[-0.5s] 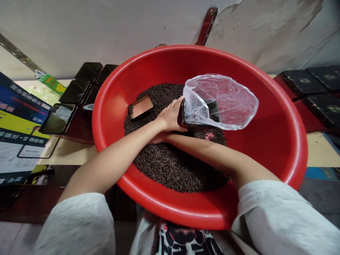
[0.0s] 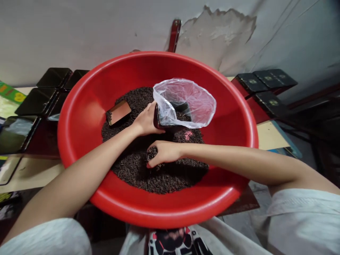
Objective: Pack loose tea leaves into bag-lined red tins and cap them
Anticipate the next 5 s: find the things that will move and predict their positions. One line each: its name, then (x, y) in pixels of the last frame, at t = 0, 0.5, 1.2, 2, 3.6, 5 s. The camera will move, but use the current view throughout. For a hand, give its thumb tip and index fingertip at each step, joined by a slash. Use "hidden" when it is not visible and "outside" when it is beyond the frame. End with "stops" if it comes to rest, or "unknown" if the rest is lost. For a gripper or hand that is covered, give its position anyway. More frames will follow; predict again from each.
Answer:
clear plastic liner bag: (184, 103) (182, 106) (179, 109) (179, 109) (186, 106) (180, 109)
handful of dark tea leaves: (153, 154) (216, 70) (205, 64) (201, 74) hidden hidden
right hand: (147, 168)/(150, 164) (186, 74)/(192, 81) (184, 79)/(193, 65) (184, 87)/(185, 78) (153, 186)/(139, 154) (211, 68)/(203, 72)

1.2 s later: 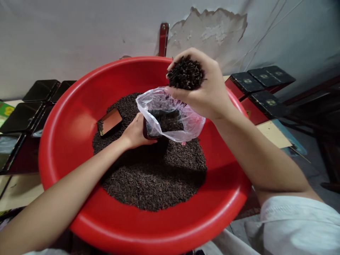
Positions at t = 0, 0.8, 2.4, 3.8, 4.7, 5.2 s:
clear plastic liner bag: (170, 115) (170, 116) (177, 113) (171, 116) stops
handful of dark tea leaves: (186, 73) (183, 84) hidden hidden hidden hidden
handful of dark tea leaves: hidden hidden hidden (197, 80) (190, 68) (187, 80)
right hand: (166, 90)/(173, 75) (167, 97)/(166, 88) (146, 201)/(133, 164) (187, 81)/(181, 84) (169, 84)/(171, 64) (173, 93)/(173, 85)

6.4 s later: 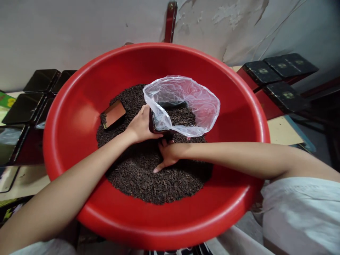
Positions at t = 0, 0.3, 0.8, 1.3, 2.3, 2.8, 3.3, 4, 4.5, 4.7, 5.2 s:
clear plastic liner bag: (181, 106) (181, 106) (184, 108) (183, 107) (178, 108) (176, 109) (179, 109) (178, 109) (166, 107) (172, 108) (173, 106)
handful of dark tea leaves: hidden hidden hidden hidden hidden (229, 73) (218, 44) (208, 56) hidden hidden hidden
right hand: (154, 174)/(159, 142) (152, 168)/(157, 144) (141, 181)/(150, 166) (152, 218)/(145, 190) unknown

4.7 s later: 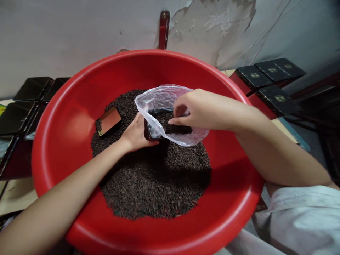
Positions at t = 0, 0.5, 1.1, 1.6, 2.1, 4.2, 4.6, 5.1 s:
red rectangular tea tin: (164, 128) (164, 129) (161, 126) (156, 111) (151, 114) (156, 113) (151, 113) (156, 130)
clear plastic liner bag: (167, 114) (169, 112) (168, 110) (147, 89) (147, 97) (148, 103) (144, 83) (157, 105)
right hand: (170, 123)/(178, 121) (161, 113)/(165, 120) (174, 82)/(173, 88) (172, 127)/(154, 77) (160, 121)/(162, 91) (163, 123)/(154, 93) (162, 122)/(153, 87) (169, 140)/(148, 114)

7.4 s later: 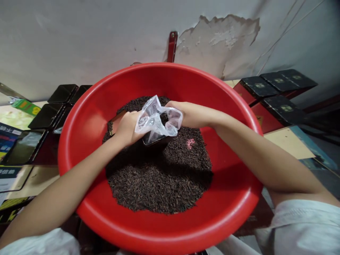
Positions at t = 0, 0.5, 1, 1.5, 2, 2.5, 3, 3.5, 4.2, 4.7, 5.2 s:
clear plastic liner bag: (158, 120) (157, 122) (157, 124) (153, 122) (157, 127) (155, 123) (158, 122) (151, 128) (157, 126) stops
black tin lid with gold pattern: (117, 120) (117, 120) (117, 120) (117, 120) (117, 120) (117, 120) (117, 120) (120, 120) (116, 104) (151, 109) (165, 111)
left hand: (151, 126)/(149, 124) (154, 128)/(152, 124) (160, 132)/(160, 114) (156, 127)/(152, 121) (154, 120)/(155, 119) (159, 143)/(157, 121) (162, 142)/(157, 125) (129, 130)/(126, 122) (106, 103)/(107, 100) (145, 109)/(151, 107) (134, 118)/(142, 116)
right hand: (167, 125)/(162, 117) (163, 122)/(157, 121) (163, 116)/(160, 113) (156, 127)/(161, 131) (158, 119)/(157, 114) (162, 126)/(159, 124) (165, 143)/(152, 118) (153, 147)/(149, 115) (169, 111)/(168, 103) (164, 141)/(156, 96) (169, 139)/(162, 92)

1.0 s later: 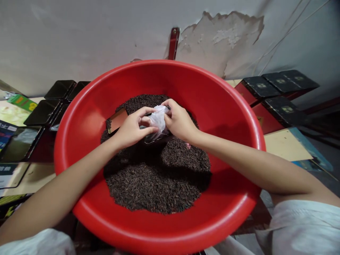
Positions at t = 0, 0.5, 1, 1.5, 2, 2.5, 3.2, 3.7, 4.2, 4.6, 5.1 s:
clear plastic liner bag: (157, 123) (153, 120) (156, 126) (154, 121) (157, 121) (150, 127) (157, 125) (157, 125) (157, 125) hidden hidden
black tin lid with gold pattern: (117, 121) (117, 121) (117, 121) (117, 121) (117, 121) (119, 118) (115, 102) (150, 107) (165, 109) (156, 128) (159, 125)
left hand: (159, 132)/(160, 112) (156, 126)/(152, 120) (154, 119)/(155, 118) (159, 142)/(156, 120) (161, 141)/(156, 124) (128, 129)/(125, 120) (104, 100)/(106, 97) (145, 108)/(150, 106) (132, 117)/(141, 115) (148, 115)/(148, 112) (160, 147)/(158, 104)
right hand: (162, 115)/(160, 111) (155, 126)/(161, 130) (158, 118)/(157, 113) (161, 125)/(159, 123) (164, 142)/(152, 117) (152, 146)/(149, 114) (168, 110)/(168, 102) (164, 141)/(156, 94) (168, 138)/(163, 90) (165, 146)/(151, 110) (165, 145)/(152, 109)

